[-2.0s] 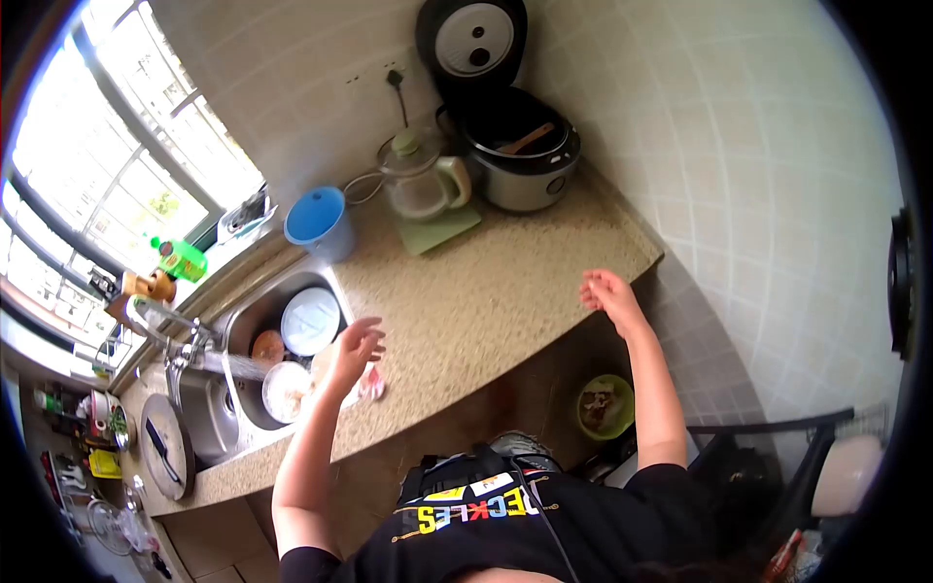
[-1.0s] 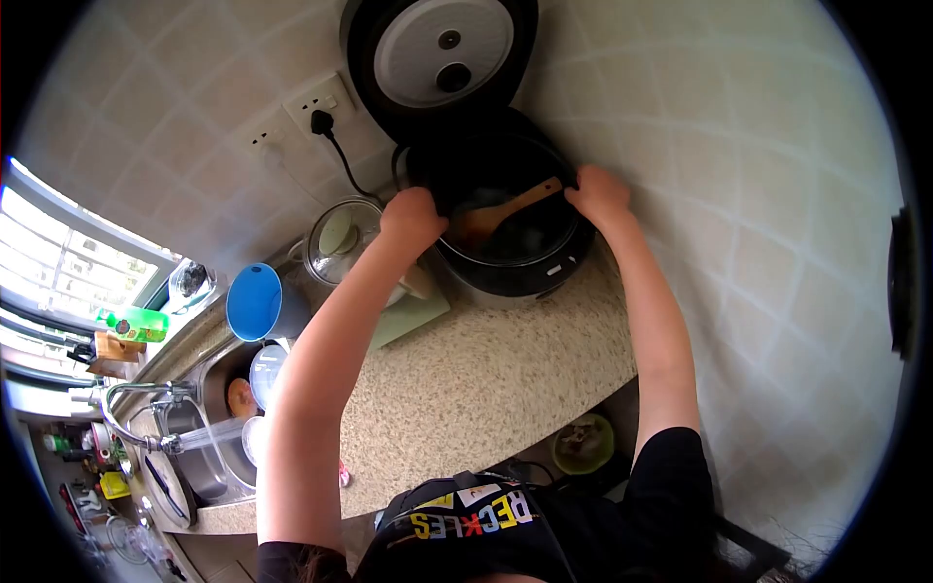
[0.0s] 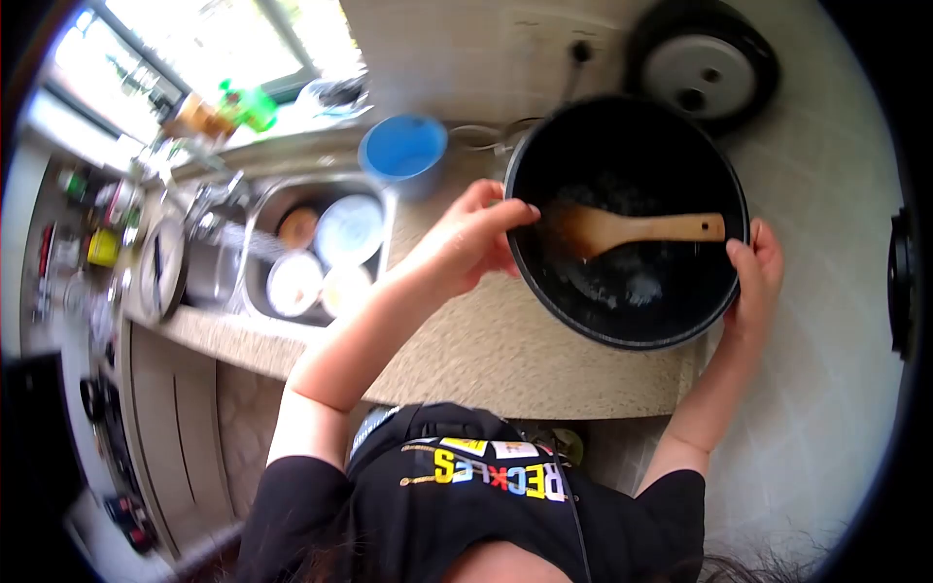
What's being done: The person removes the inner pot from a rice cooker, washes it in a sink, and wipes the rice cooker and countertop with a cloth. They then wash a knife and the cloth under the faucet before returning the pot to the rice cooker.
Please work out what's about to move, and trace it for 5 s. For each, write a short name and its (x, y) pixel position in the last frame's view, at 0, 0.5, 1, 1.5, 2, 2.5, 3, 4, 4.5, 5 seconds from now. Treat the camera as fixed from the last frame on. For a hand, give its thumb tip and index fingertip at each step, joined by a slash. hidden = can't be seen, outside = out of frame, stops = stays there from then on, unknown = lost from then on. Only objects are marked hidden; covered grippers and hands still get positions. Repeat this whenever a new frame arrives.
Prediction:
copper-coloured inner pot with black interior: (627, 223) (335, 330) (264, 318) (279, 293) (313, 258) (332, 241) (323, 248) (232, 262) stops
wooden rice spoon: (630, 229) (349, 335) (273, 323) (317, 206) hidden hidden hidden (348, 243) stops
pink and white dishcloth: (362, 342) (362, 342) (362, 342) (362, 342) (362, 342) (362, 342) (362, 342) (353, 331) (226, 264) (266, 235)
left hand: (527, 211)/(522, 204) (288, 370)/(292, 326) (230, 352)/(236, 330) (242, 332)/(249, 329) (271, 304)/(275, 300) (276, 273)/(275, 277) (260, 288)/(264, 285) (202, 290)/(205, 268) (202, 281)/(203, 256) (199, 275)/(201, 253)
right hand: (733, 245)/(743, 255) (381, 309)/(389, 293) (268, 301)/(272, 300) (320, 232)/(329, 233) (341, 267)/(342, 278) (344, 275)/(359, 276) (339, 281)/(360, 277) (334, 329)/(336, 325) (215, 264)/(221, 251) (251, 254)/(254, 246)

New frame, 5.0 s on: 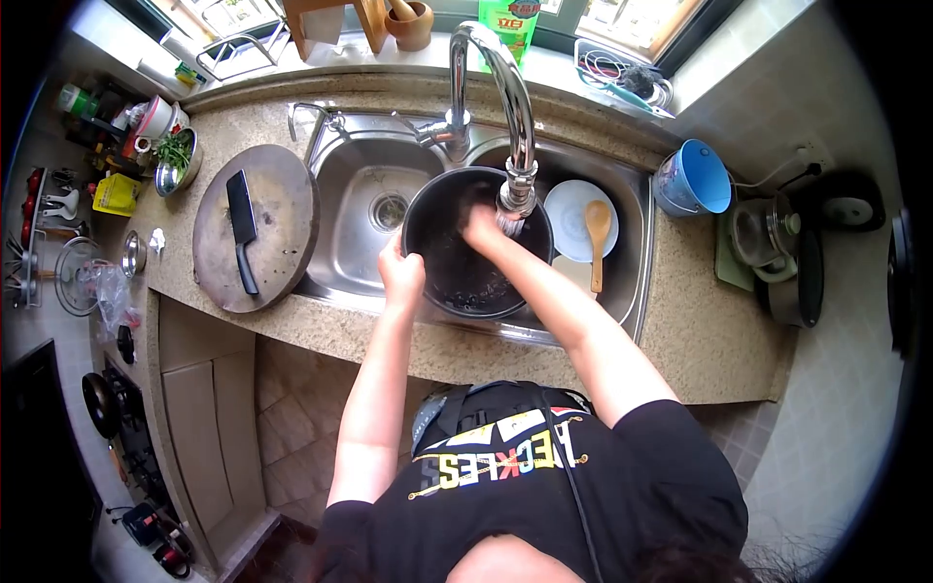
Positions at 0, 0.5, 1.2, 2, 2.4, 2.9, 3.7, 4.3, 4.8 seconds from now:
copper-coloured inner pot with black interior: (469, 248) (471, 248) (480, 243) (487, 245) (486, 252) (494, 249) (470, 261) (479, 244) (480, 246)
pink and white dishcloth: (474, 201) (483, 230) hidden hidden (494, 313) (438, 289) (424, 192) (487, 300) (493, 289)
left hand: (414, 257)/(417, 221) (413, 255)/(418, 223) (423, 251)/(421, 220) (430, 247)/(427, 226) (424, 253)/(424, 224) (432, 252)/(431, 219) (411, 234)/(411, 230) (417, 250)/(419, 222) (418, 251)/(419, 218)
right hand: (460, 225)/(463, 215) (479, 221)/(480, 220) (484, 297)/(478, 292) (437, 285)/(430, 278) (504, 304)/(508, 298) (455, 295)/(450, 293) (444, 178)/(443, 180) (495, 297)/(495, 293) (504, 282)/(500, 278)

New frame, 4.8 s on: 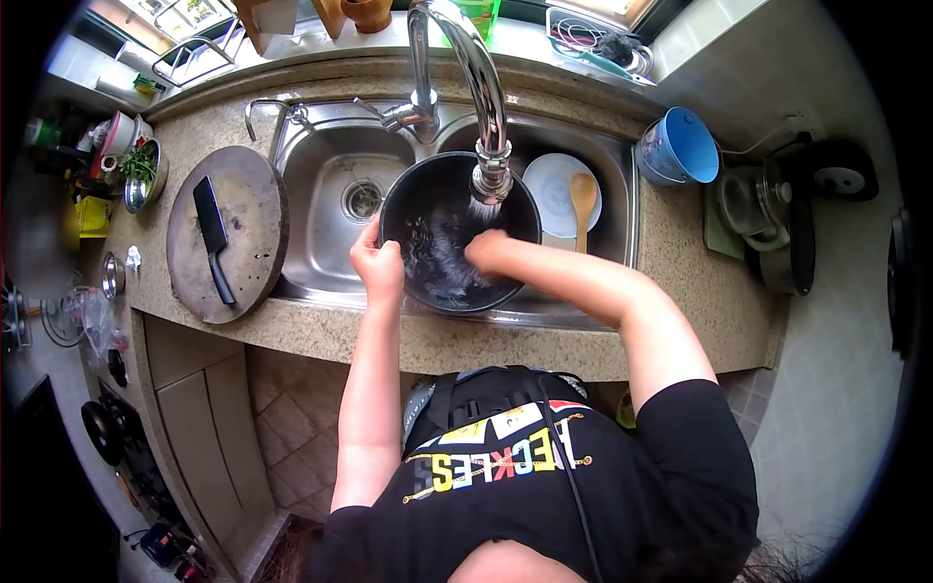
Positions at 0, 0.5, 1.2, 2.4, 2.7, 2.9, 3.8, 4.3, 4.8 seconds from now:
pink and white dishcloth: (475, 271) (479, 211) (416, 185) (415, 216) (417, 209) (419, 204) (428, 176) (488, 197) (538, 216)
left hand: (391, 244)/(389, 209) (392, 246)/(388, 210) (382, 222)/(384, 217) (385, 242)/(382, 208) (384, 244)/(381, 211) (381, 246)/(379, 213) (377, 221)/(379, 218) (380, 242)/(384, 219) (405, 253)/(406, 211)
right hand: (486, 267)/(481, 262) (466, 234)/(463, 229) (407, 194)/(416, 174) (418, 237)/(414, 233) (473, 267)/(465, 264) (427, 267)/(425, 264) (422, 178)/(439, 162) (489, 273)/(490, 263) (535, 231)/(543, 214)

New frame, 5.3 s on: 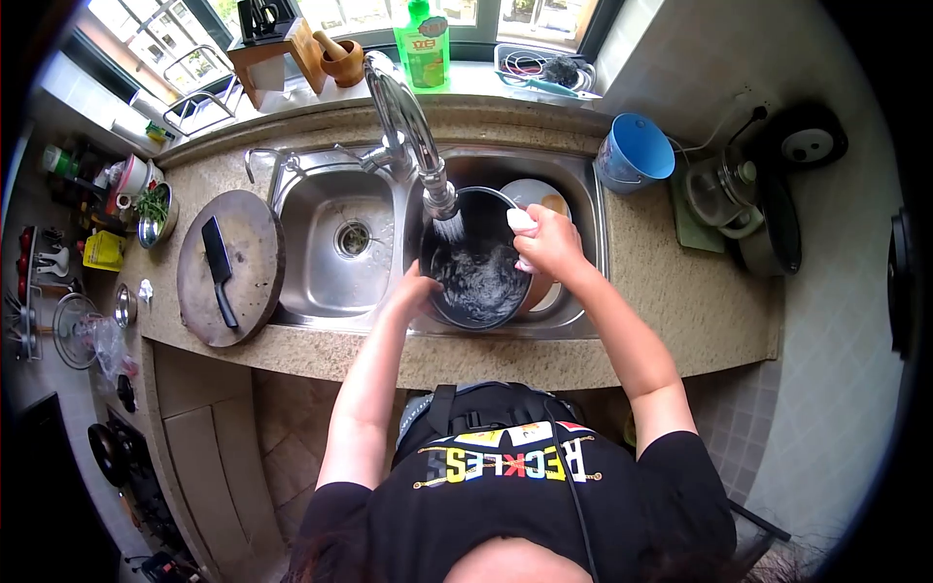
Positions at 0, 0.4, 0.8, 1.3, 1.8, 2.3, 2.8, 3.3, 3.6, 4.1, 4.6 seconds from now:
copper-coloured inner pot with black interior: (475, 258) (520, 256) (533, 234) (537, 221) (490, 225) (502, 215) (472, 238) (426, 247) (426, 247) (418, 248) (415, 249)
pink and white dishcloth: (520, 224) (508, 216) (475, 216) (460, 220) (536, 194) (487, 217) (539, 209) (453, 238) (432, 232) (440, 246) (431, 272)
left hand: (441, 286)/(437, 264) (493, 276)/(490, 256) (518, 261)/(516, 258) (525, 249)/(524, 243) (450, 236)/(451, 235) (453, 218)/(458, 222) (415, 258)/(420, 223) (375, 265)/(375, 224) (374, 267)/(373, 224) (364, 270)/(368, 230) (361, 274)/(365, 239)
right hand: (523, 237)/(530, 231) (513, 225)/(522, 218) (485, 229)/(493, 217) (475, 229)/(481, 218) (531, 204)/(534, 200) (494, 225)/(500, 211) (530, 214)/(531, 208) (457, 235)/(471, 211) (423, 259)/(424, 241) (435, 265)/(436, 261) (445, 278)/(430, 266)

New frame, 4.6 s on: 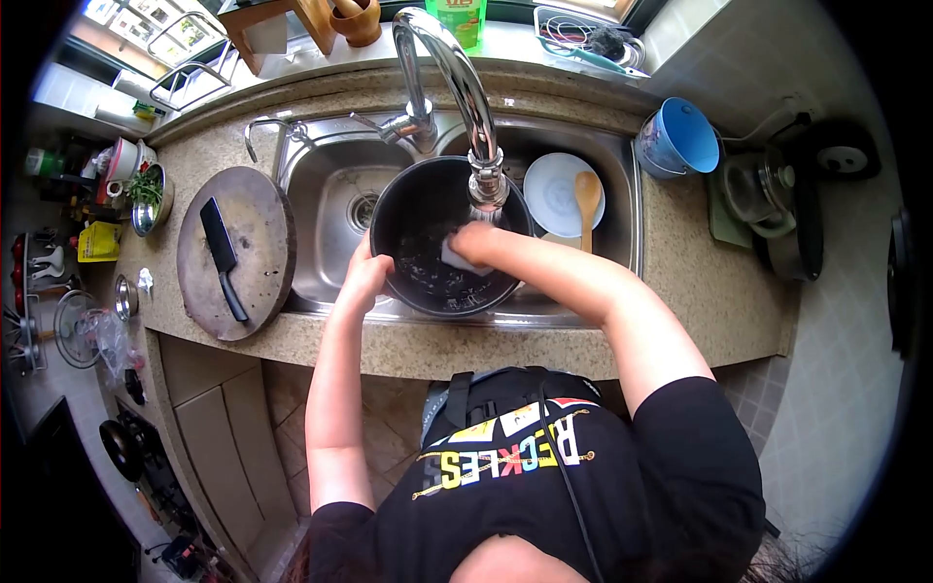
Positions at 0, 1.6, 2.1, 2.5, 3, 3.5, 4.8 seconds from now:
copper-coloured inner pot with black interior: (449, 238) (461, 236) (455, 239) (461, 237) (460, 237) (471, 251) (475, 249)
pink and white dishcloth: (461, 255) (489, 215) (450, 199) (395, 239) (408, 268) (490, 205) (405, 211)
left hand: (389, 267)/(391, 225) (403, 267)/(400, 221) (400, 274)/(396, 227) (404, 278)/(400, 238) (405, 280)/(403, 238) (414, 280)/(412, 228) (416, 281)/(413, 237)
right hand: (476, 263)/(459, 248) (495, 248)/(494, 244) (454, 217)/(441, 202) (396, 257)/(389, 244) (407, 281)/(403, 279) (491, 224)/(488, 220) (417, 222)/(410, 200)

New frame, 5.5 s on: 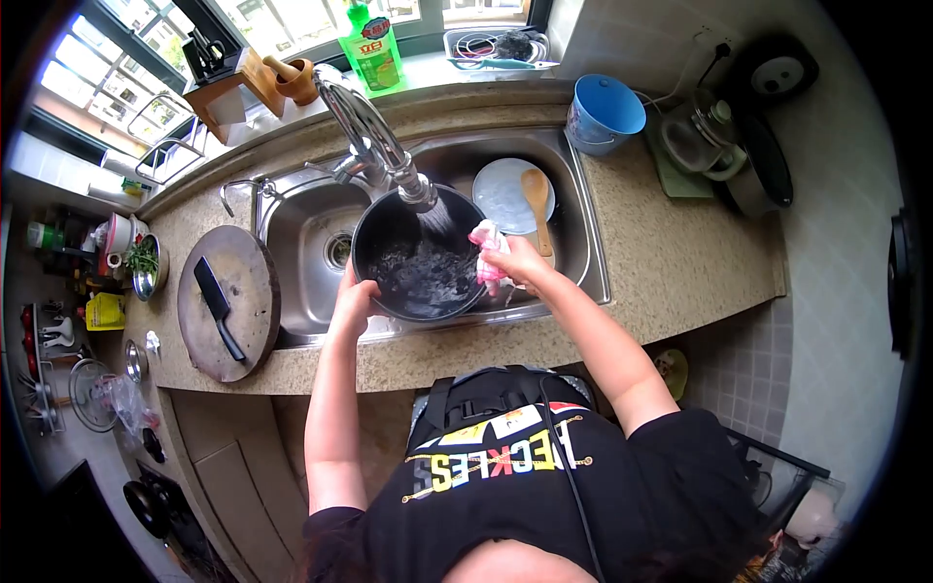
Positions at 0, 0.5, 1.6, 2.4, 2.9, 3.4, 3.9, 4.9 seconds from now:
copper-coloured inner pot with black interior: (420, 252) (448, 230) (534, 164) (476, 223) (455, 240) (447, 246) (442, 252) (450, 254)
pink and white dishcloth: (490, 255) (488, 215) (469, 188) (489, 220) (464, 277) (467, 262) (465, 270) (418, 243)
left hand: (377, 292)/(370, 250) (420, 274)/(408, 243) (518, 228)/(515, 218) (454, 274)/(437, 249) (427, 290)/(412, 259) (416, 296)/(400, 262) (401, 295)/(390, 261) (411, 294)/(400, 258)
right hand: (484, 258)/(479, 260) (488, 220)/(496, 210) (485, 207)/(505, 194) (485, 217)/(489, 214) (482, 282)/(478, 272) (469, 257)/(469, 248) (476, 275)/(477, 264) (429, 251)/(430, 245)

